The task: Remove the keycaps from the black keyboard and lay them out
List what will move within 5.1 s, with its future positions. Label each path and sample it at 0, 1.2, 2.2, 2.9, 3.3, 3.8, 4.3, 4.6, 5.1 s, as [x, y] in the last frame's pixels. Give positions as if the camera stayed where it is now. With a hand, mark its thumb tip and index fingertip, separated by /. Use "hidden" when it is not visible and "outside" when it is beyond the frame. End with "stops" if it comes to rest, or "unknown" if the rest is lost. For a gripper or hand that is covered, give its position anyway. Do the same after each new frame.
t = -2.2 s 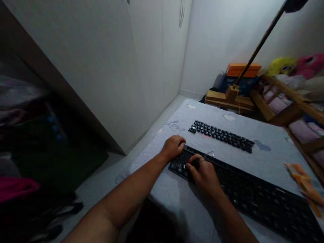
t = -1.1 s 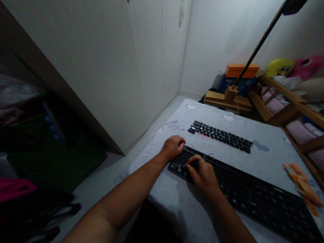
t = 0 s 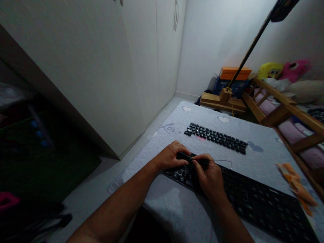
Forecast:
wire keycap puller: [211, 161] [206, 161] [211, 150] hidden hidden hidden hidden [211, 128] [227, 170]
black keycap: [190, 159] [192, 157] [199, 147] [194, 136] stops
left hand: [188, 164]/[191, 157] [188, 158]/[190, 153] [179, 145]/[181, 143] stops
right hand: [194, 160]/[194, 160] [197, 162]/[193, 155] [201, 149]/[200, 147] [196, 137]/[194, 135] [195, 137]/[194, 135] [194, 137]/[194, 135] [195, 137]/[194, 135] [207, 130]/[201, 131] [211, 165]/[206, 170]

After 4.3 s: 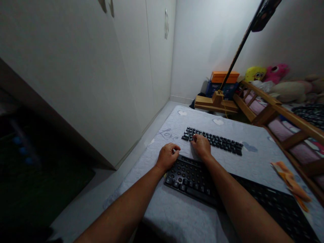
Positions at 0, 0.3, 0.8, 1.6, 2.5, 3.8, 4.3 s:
wire keycap puller: hidden [207, 132] [227, 175] [209, 189] [211, 189] [206, 188] [205, 186]
right hand: [193, 141]/[192, 140] [204, 135]/[198, 136] [211, 171]/[206, 176] [192, 186]/[191, 185] [196, 183]/[196, 187] [192, 185]/[191, 188] [190, 182]/[192, 186]

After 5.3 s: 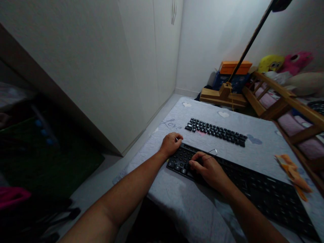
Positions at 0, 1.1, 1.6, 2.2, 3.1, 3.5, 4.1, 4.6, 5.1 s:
wire keycap puller: [202, 157] [202, 161] [203, 162] [201, 160] [200, 154] [201, 153] [203, 157] [208, 152] [212, 154]
black keycap: hidden hidden hidden hidden [189, 167] [189, 167] [189, 167] [190, 160] [193, 154]
left hand: [180, 140]/[183, 140] [180, 140]/[183, 140] [180, 140]/[183, 140] [180, 140]/[183, 140] [180, 141]/[183, 140] [180, 140]/[183, 140] [180, 141]/[183, 140] [181, 140]/[184, 140] [192, 158]/[194, 152]
right hand: [190, 161]/[191, 163] [190, 165]/[190, 164] [191, 165]/[191, 164] [190, 165]/[191, 164] [190, 161]/[191, 160] [191, 161]/[192, 159] [191, 163]/[192, 163] [193, 157]/[195, 156] [196, 153]/[197, 154]

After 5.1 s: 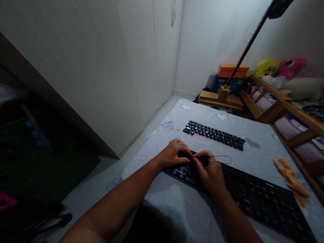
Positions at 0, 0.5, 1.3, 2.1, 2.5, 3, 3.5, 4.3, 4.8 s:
wire keycap puller: [211, 158] [215, 161] [204, 155] hidden hidden [210, 133] [226, 159] [212, 180] [212, 180]
black keycap: [191, 158] [192, 155] [192, 153] [196, 134] stops
left hand: [190, 163]/[192, 156] [190, 159]/[192, 154] [191, 156]/[192, 151] [186, 147]/[188, 143] [186, 147]/[188, 144] [186, 147]/[188, 144] [185, 149]/[187, 146] stops
right hand: [195, 158]/[195, 158] [200, 158]/[200, 159] [193, 156]/[192, 154] [198, 135]/[197, 135] [198, 136]/[196, 135] [201, 132]/[199, 133] [213, 156]/[208, 163] [197, 173]/[198, 179] [199, 173]/[199, 182]

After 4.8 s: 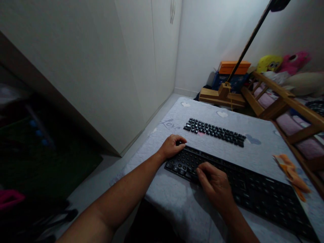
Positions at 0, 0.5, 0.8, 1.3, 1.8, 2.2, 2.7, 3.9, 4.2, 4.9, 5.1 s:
wire keycap puller: [212, 175] [212, 174] [210, 177] [210, 182] [210, 179] [211, 168] [208, 167] [207, 170] [208, 167] [206, 159] [207, 160]
right hand: [199, 169]/[199, 177] [200, 168]/[197, 175] [199, 176]/[198, 176] [200, 178]/[199, 182] [200, 176]/[199, 178] [199, 171]/[198, 169] [196, 168]/[196, 167] [194, 171]/[193, 171] [195, 169]/[194, 168] [195, 166]/[195, 166] [195, 166]/[195, 166]

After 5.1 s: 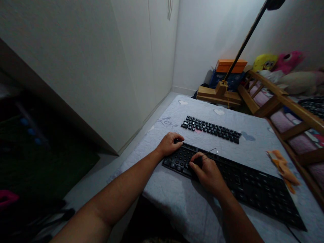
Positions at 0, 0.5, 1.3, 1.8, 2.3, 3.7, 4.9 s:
wire keycap puller: [204, 157] [199, 153] [210, 150] [209, 153] [210, 154] [208, 135] hidden
black keycap: [190, 167] [190, 167] [193, 156] [190, 154] [190, 155] [198, 133] [197, 131]
left hand: [181, 144]/[184, 141] [182, 144]/[184, 141] [184, 146]/[186, 144] [188, 158]/[190, 153] [189, 158]/[190, 153] [181, 141]/[183, 139] [182, 141]/[183, 141]
right hand: [192, 163]/[192, 163] [190, 162]/[190, 162] [196, 156]/[195, 156] [194, 155]/[193, 155] [194, 155]/[194, 156] [200, 136]/[199, 134] [199, 131]/[198, 130]

